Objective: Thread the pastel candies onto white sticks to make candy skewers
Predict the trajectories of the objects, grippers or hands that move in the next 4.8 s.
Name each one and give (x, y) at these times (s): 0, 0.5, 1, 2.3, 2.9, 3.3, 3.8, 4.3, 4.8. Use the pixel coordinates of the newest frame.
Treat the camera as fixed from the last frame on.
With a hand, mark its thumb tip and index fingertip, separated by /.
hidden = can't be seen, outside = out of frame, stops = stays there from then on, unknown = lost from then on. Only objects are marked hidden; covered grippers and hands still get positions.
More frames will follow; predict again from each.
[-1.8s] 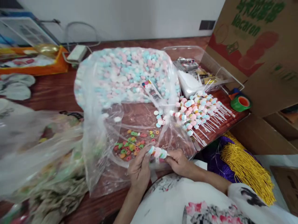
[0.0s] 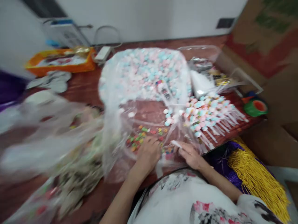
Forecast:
pair of white sticks: (177, 144) (180, 140) (167, 149) (168, 153) (177, 146) (178, 143) (175, 143) (171, 151) (170, 151)
green ring candy: hidden hidden (150, 151) (154, 151) (176, 148) (178, 146) (177, 146) (174, 154) (174, 154)
white round candy: hidden hidden hidden hidden hidden hidden (158, 136) (155, 147) (153, 147)
pale blue round candy: hidden hidden hidden hidden hidden hidden (156, 140) (155, 153) hidden
left hand: (158, 147)/(161, 147) (159, 149)/(159, 147) (151, 153)/(148, 153) (153, 156)/(147, 151) (170, 147)/(170, 139) (167, 124)/(173, 124) (155, 139)/(156, 135) (152, 153)/(153, 146) (153, 152)/(154, 146)
right hand: (178, 150)/(171, 150) (184, 143)/(177, 143) (180, 153)/(172, 149) (178, 158)/(170, 156) (180, 151)/(178, 156) (181, 148)/(180, 153) (181, 149)/(178, 151) (180, 157)/(175, 158) (180, 157)/(175, 159)

